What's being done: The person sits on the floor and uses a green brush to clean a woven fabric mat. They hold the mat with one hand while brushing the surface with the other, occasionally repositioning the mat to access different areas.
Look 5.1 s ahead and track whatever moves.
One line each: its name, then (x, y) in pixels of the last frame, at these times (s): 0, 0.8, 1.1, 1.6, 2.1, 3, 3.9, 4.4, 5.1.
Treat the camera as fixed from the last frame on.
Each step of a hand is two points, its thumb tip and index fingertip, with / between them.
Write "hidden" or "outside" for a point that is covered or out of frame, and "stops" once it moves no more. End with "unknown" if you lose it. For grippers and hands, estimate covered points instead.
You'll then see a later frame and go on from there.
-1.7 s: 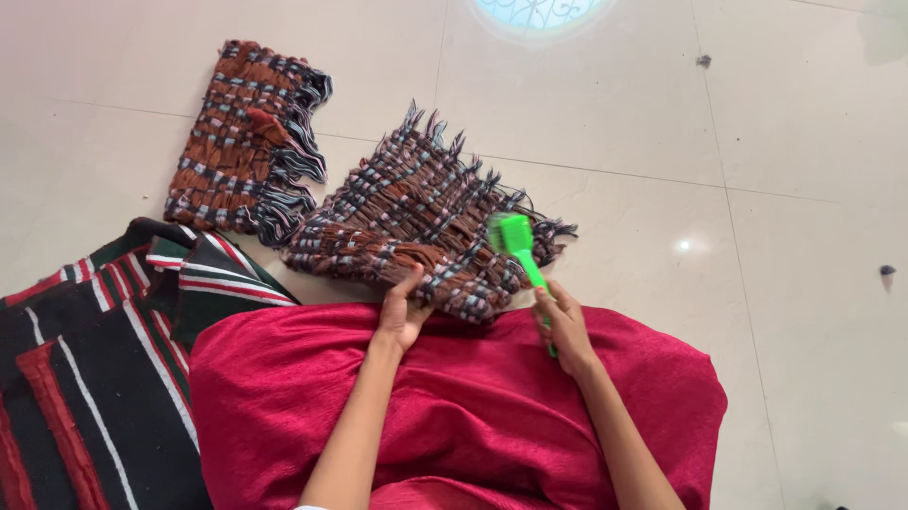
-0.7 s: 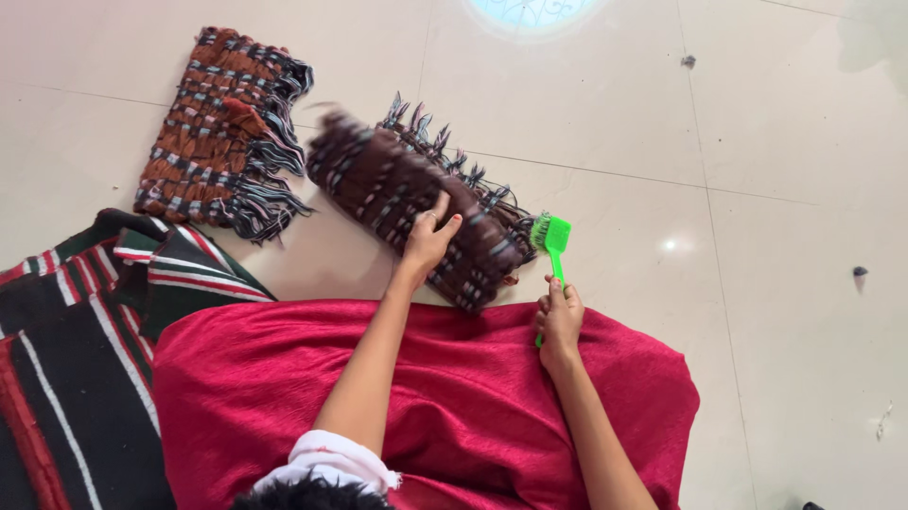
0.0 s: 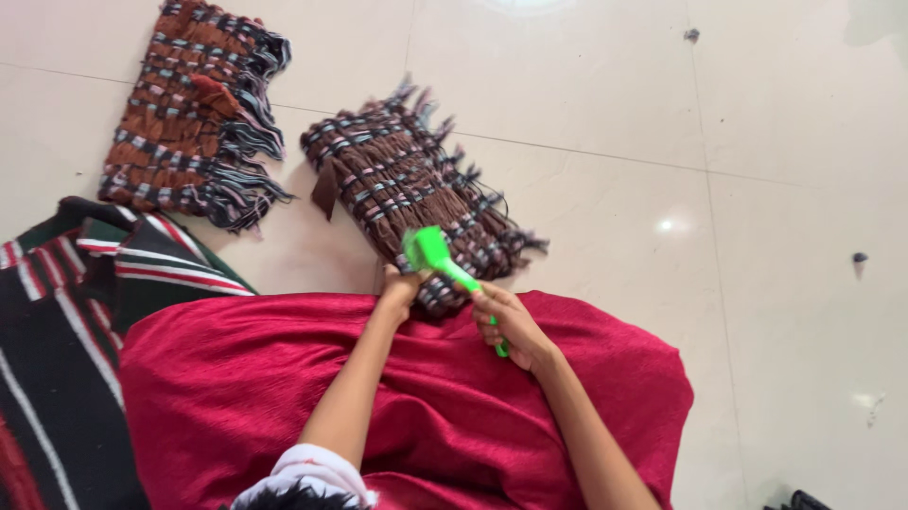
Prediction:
green scrub brush: (451, 271) (459, 259) (495, 242) (516, 241) (534, 242) (456, 265) (447, 269) (445, 274) (437, 278)
left hand: (432, 269)/(411, 253) (408, 269)/(402, 265) (403, 272)/(397, 266) (404, 273)/(396, 266) (406, 274)/(398, 268) (407, 274)/(398, 265) (407, 276)/(402, 269) (411, 278)/(399, 272) (426, 288)/(407, 276)
right hand: (477, 296)/(462, 292) (491, 274)/(480, 283) (501, 265)/(496, 282) (513, 261)/(508, 285) (523, 260)/(516, 282) (482, 279)/(490, 302) (469, 292)/(467, 297) (465, 294)/(464, 308) (457, 295)/(462, 312)

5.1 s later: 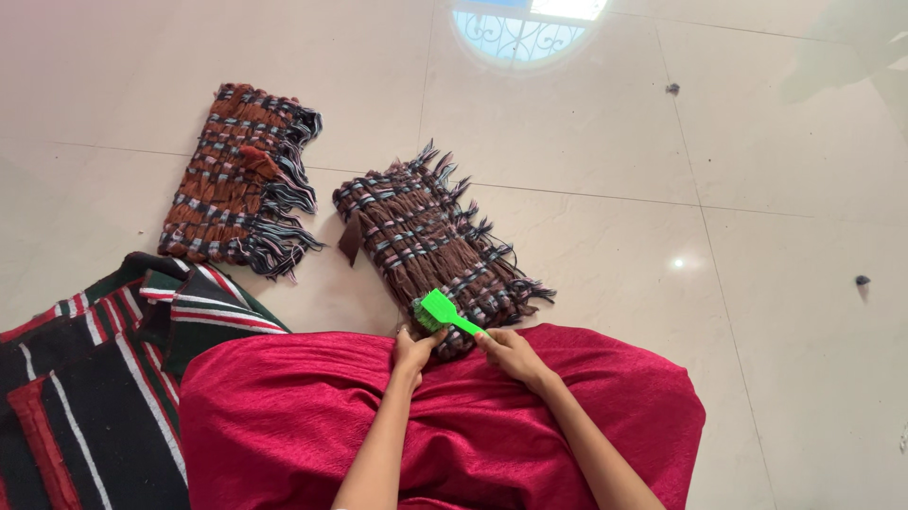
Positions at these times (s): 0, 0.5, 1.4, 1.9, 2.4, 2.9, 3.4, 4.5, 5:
green scrub brush: (457, 320) (471, 305) (546, 288) (547, 284) (532, 278) (529, 275) (503, 278) (504, 266) (516, 270)
dark brown woven fringed mat: (428, 255) (430, 254) (432, 263) (433, 263) (436, 261) (466, 240) (487, 261) (480, 257) (482, 254)
left hand: (446, 330)/(427, 319) (443, 331)/(425, 317) (443, 336)/(427, 321) (442, 336)/(427, 322) (439, 305)/(424, 304) (427, 274)/(410, 261) (437, 307)/(422, 315) (431, 309)/(430, 311) (442, 316)/(436, 303)
right hand: (477, 335)/(482, 352) (490, 327)/(489, 343) (539, 306)/(533, 320) (543, 305)/(535, 314) (530, 305)/(527, 316) (527, 305)/(524, 319) (511, 308)/(503, 319) (514, 304)/(508, 292) (524, 299)/(515, 306)

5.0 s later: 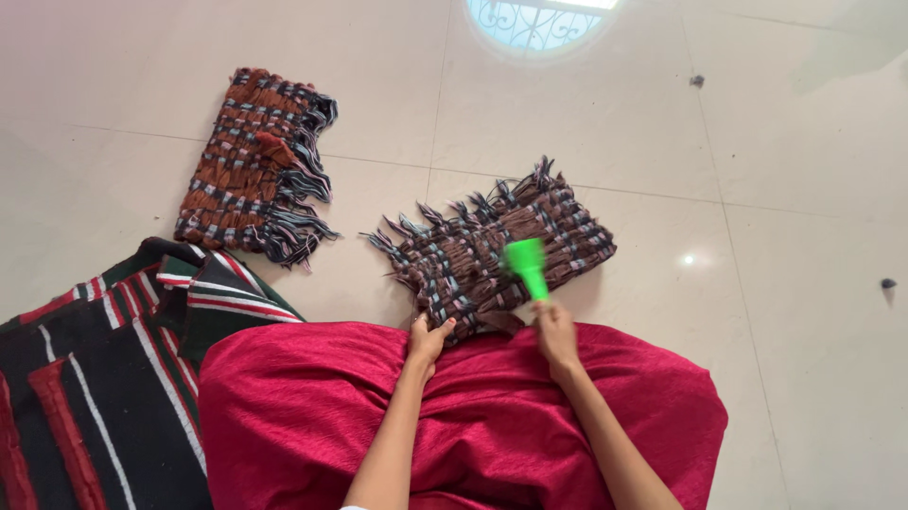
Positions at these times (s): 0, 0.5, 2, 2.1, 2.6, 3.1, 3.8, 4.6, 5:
green scrub brush: (532, 275) (505, 279) (479, 278) (462, 291) (581, 257) (533, 263) (504, 271) (498, 292) (494, 275)
left hand: (454, 319)/(448, 305) (454, 323)/(435, 306) (452, 327)/(436, 309) (452, 327)/(432, 309) (453, 327)/(429, 309) (449, 323)/(434, 305) stops
right hand: (540, 304)/(530, 311) (528, 305)/(519, 314) (490, 317)/(493, 324) (478, 324)/(482, 326) (564, 281)/(553, 288) (537, 287)/(534, 297) (527, 300)/(517, 303) (522, 311)/(519, 318) (514, 310)/(510, 320)

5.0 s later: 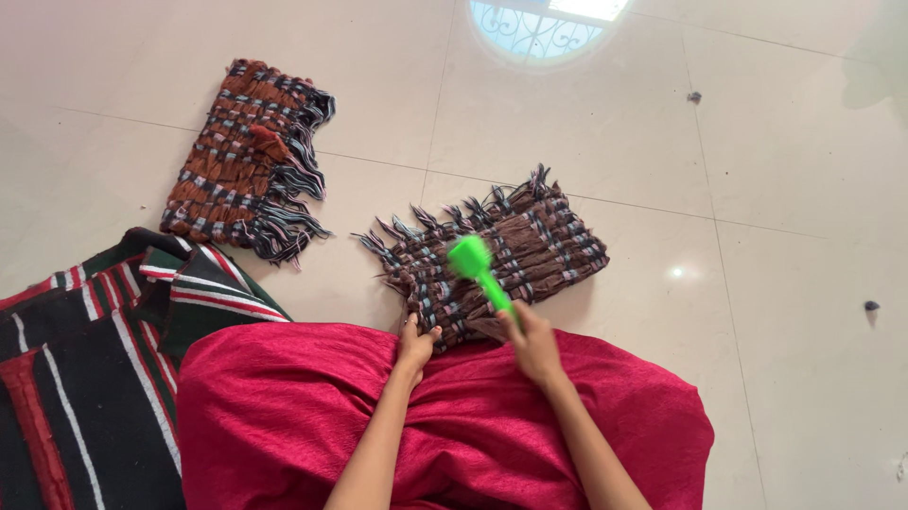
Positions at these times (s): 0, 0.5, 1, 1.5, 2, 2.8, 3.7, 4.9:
green scrub brush: (484, 278) (513, 261) (503, 249) (469, 261) (453, 281) (490, 274) (513, 292) (493, 274)
right hand: (503, 313)/(499, 322) (517, 291)/(515, 308) (520, 259)/(519, 269) (505, 274)/(495, 279) (485, 300)/(478, 301) (515, 307)/(510, 301) (535, 307)/(541, 312) (515, 298)/(508, 300)

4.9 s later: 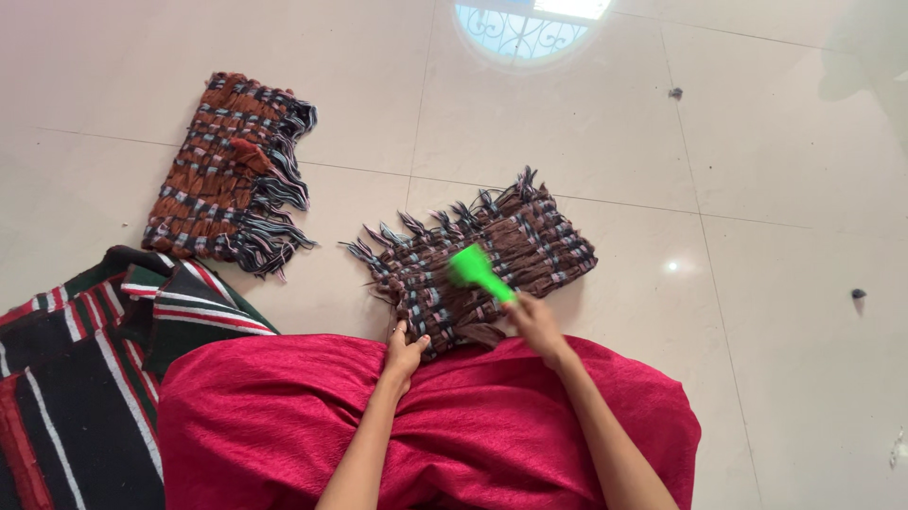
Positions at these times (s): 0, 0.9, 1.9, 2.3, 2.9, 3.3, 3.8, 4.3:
green scrub brush: (487, 280) (419, 270) (542, 249) (545, 257) (561, 253) (467, 282) (495, 253) (485, 265)
left hand: (429, 335)/(418, 314) (437, 338)/(419, 316) (428, 341)/(412, 320) (425, 341)/(408, 320) (425, 346)/(413, 324) (424, 346)/(414, 325) (425, 340)/(416, 321) (392, 270)/(384, 272)
right hand: (508, 305)/(502, 307) (442, 309)/(437, 291) (545, 280)/(549, 272) (563, 277)/(555, 274) (571, 272)/(560, 268) (500, 302)/(486, 305) (516, 283)/(509, 276) (511, 301)/(510, 296)

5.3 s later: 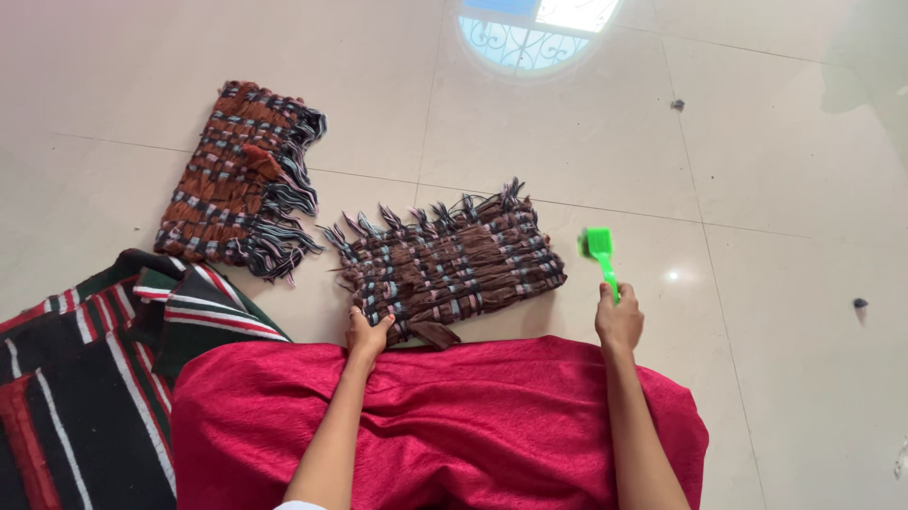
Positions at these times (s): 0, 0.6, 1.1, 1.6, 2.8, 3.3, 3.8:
green scrub brush: (604, 262) (534, 274) (493, 289) (545, 263) (501, 285) (483, 293) (540, 261)
right hand: (600, 285)/(607, 288) (559, 294)/(557, 295) (508, 311)/(511, 311) (553, 284)/(554, 303) (524, 302)/(526, 316) (519, 309)/(509, 315) (545, 291)/(539, 284)

